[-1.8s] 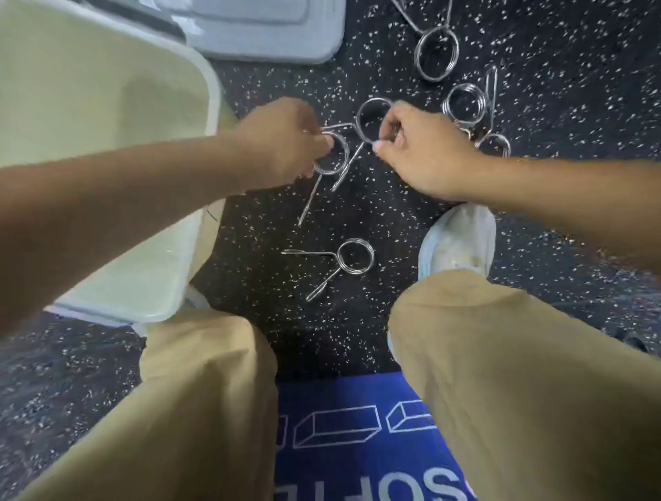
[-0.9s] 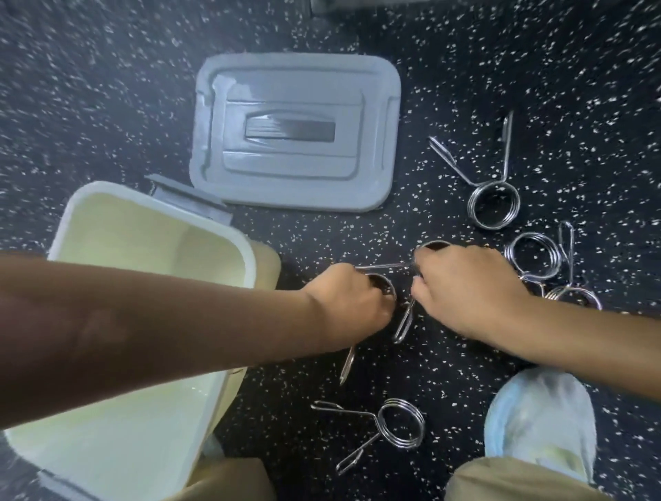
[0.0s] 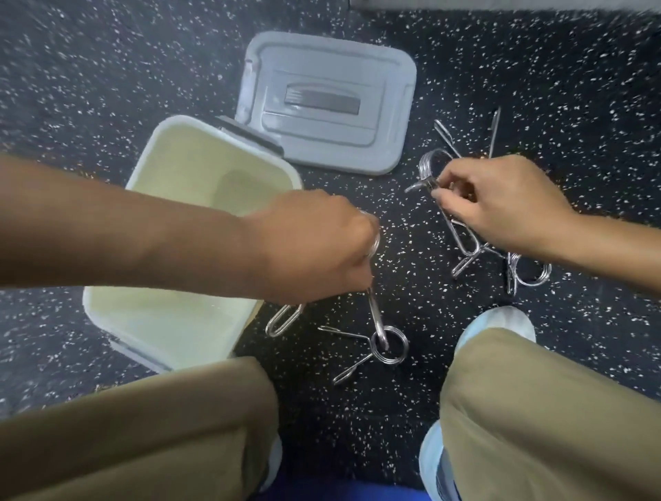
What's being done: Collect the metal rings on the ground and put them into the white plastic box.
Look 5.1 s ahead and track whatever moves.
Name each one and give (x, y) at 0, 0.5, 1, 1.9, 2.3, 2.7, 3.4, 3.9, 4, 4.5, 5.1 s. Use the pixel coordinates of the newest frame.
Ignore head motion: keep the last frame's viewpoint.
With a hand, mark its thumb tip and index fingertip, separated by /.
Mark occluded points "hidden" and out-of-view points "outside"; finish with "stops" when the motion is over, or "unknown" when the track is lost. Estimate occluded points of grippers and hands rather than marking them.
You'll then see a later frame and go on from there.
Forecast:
metal spring ring clip: (362, 248) (245, 237) (204, 276) (210, 273) (205, 273) stops
metal spring ring clip: (436, 176) (419, 205) (378, 197) (261, 177) (204, 194) (235, 200) (230, 208) stops
metal spring ring clip: (485, 248) (485, 248) (485, 248) (485, 248) (485, 248) (485, 248) (485, 248) (485, 248) (485, 248) (485, 248) (497, 224)
left hand: (367, 256)/(339, 247) (237, 247)/(215, 257) (197, 266)/(180, 282) (206, 265)/(194, 278) (189, 276)/(179, 285) (190, 281)/(181, 289) (195, 272)/(183, 282) (265, 268)/(242, 276) (300, 279)/(271, 285) (349, 316)/(374, 305) (366, 324)/(406, 323)
right hand: (434, 190)/(439, 194) (413, 226)/(411, 217) (365, 223)/(367, 209) (229, 188)/(250, 179) (201, 199)/(191, 196) (250, 194)/(238, 205) (227, 195)/(215, 202) (272, 172)/(287, 159) (307, 167)/(322, 156) (474, 190)/(487, 187) (493, 235)/(504, 234)

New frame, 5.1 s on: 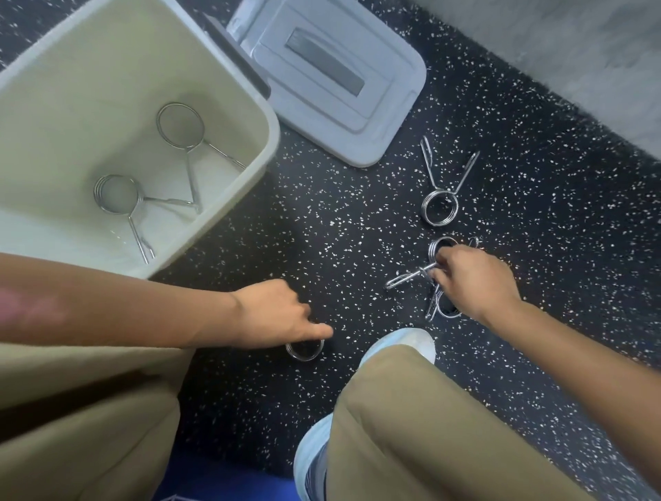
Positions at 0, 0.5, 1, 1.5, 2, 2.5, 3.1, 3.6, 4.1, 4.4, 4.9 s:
metal spring ring clip: (303, 344) (302, 341) (307, 323) (299, 253) (200, 178) (110, 184) (117, 195) (117, 183) stops
metal spring ring clip: (442, 255) (450, 225) (426, 217) (402, 210) (361, 169) (292, 145) (260, 132) (177, 124) (192, 132) (175, 123) (181, 126)
left hand: (292, 310)/(331, 320) (276, 315)/(305, 322) (284, 316)/(290, 320) (289, 263)/(289, 257) (191, 198)/(166, 192) (114, 187)/(91, 183) (116, 182)/(107, 190) (118, 180)/(83, 186) (133, 186)/(89, 191) (135, 186)/(93, 191) (133, 177)/(93, 182)
right hand: (434, 264)/(443, 267) (447, 235)/(448, 235) (427, 211)/(416, 229) (404, 201)/(409, 213) (388, 144)/(356, 153) (311, 101)/(289, 132) (247, 140)/(254, 129) (161, 127)/(178, 116) (181, 136)/(185, 139) (171, 130)/(174, 123) (171, 137)/(198, 147)

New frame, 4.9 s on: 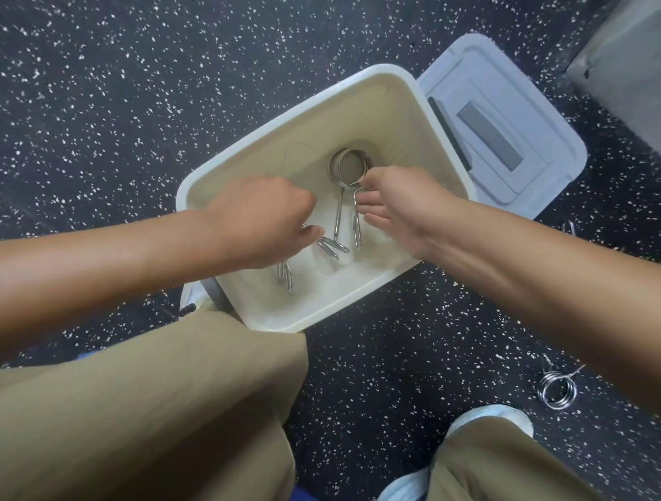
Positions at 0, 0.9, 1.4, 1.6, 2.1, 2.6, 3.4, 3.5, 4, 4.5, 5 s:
metal spring ring clip: (578, 284) (578, 284) (578, 284) (578, 284) (576, 295) (598, 290) outside outside (353, 187) (301, 220) (292, 207)
metal spring ring clip: (557, 387) (557, 387) (557, 387) (557, 387) (555, 385) (556, 380) (549, 320) (539, 316) (498, 321) (480, 308) (486, 279)
left hand: (325, 219)/(289, 216) (511, 232)/(457, 210) (658, 325)/(624, 280) (651, 332)/(639, 296) (551, 280)/(581, 287) (574, 277)/(582, 266) outside/(628, 265) outside/(601, 256) (329, 181)/(359, 166) (281, 229)/(294, 198) (285, 228)/(272, 187)
right hand: (363, 190)/(367, 195) (598, 270)/(576, 279) outside outside (572, 382)/(571, 370) (578, 389)/(554, 378) (546, 325)/(543, 328) (536, 323)/(533, 325) (492, 337)/(494, 337) (474, 322)/(472, 318) (481, 289)/(486, 292)

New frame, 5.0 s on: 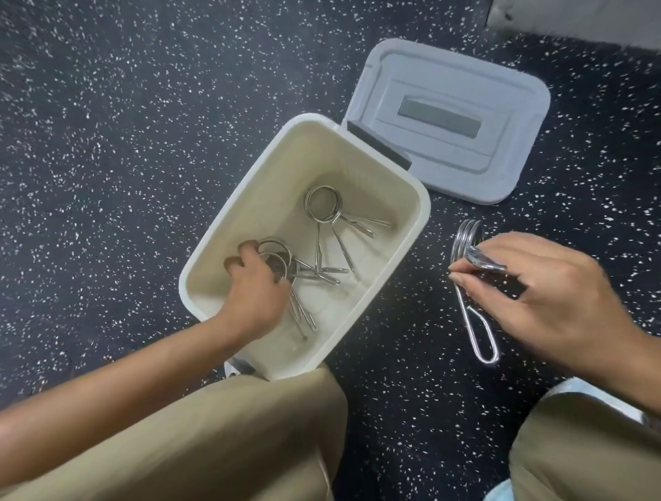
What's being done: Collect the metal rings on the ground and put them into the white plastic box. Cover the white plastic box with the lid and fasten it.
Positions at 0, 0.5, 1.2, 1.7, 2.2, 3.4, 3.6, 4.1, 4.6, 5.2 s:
metal spring ring clip: (274, 261) (246, 265) (246, 265) (246, 265) (246, 265) (246, 265) (246, 265) (246, 265) hidden hidden
metal spring ring clip: (467, 258) (383, 203) (319, 205) (322, 208) (314, 208) (314, 208) (314, 208) hidden hidden hidden
gray plastic lid: (442, 119) (442, 119) (442, 119) (442, 119) (442, 119) (463, 84) (472, 64) (367, 166) (300, 233) (288, 246)
left hand: (279, 280)/(258, 249) (284, 271)/(278, 256) (260, 262)/(264, 270) (270, 257)/(273, 267) (271, 241)/(276, 250) (263, 216)/(269, 230) (257, 202)/(264, 215) (213, 173)/(220, 226) (186, 228)/(189, 264) (189, 301)/(193, 294)
right hand: (460, 272)/(471, 271) (405, 221)/(414, 229) (349, 212)/(361, 221) (353, 223)/(351, 231) (371, 95)/(378, 93) (461, 81)/(498, 66) (477, 62)/(517, 52) (366, 173)/(382, 139) (294, 236)/(286, 212) (283, 250)/(271, 235)

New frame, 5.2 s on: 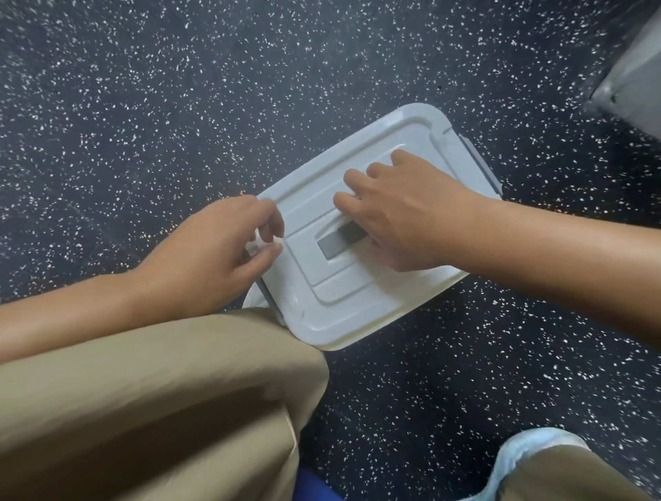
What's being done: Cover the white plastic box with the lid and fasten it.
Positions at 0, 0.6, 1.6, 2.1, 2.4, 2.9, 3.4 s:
white plastic box: (367, 258) (367, 258) (367, 258) (375, 245) (374, 242) stops
left hand: (276, 243)/(280, 238) (244, 282)/(314, 244) (325, 277)/(335, 237) (391, 244)/(375, 237) (404, 225)/(378, 229) (401, 227)/(377, 230) (413, 214)/(390, 224)
right hand: (368, 229)/(366, 212) (440, 182)/(461, 164) (439, 184)/(461, 173) (450, 176)/(466, 166) (456, 175)/(468, 164) (457, 185)/(466, 167) (459, 186)/(476, 166)

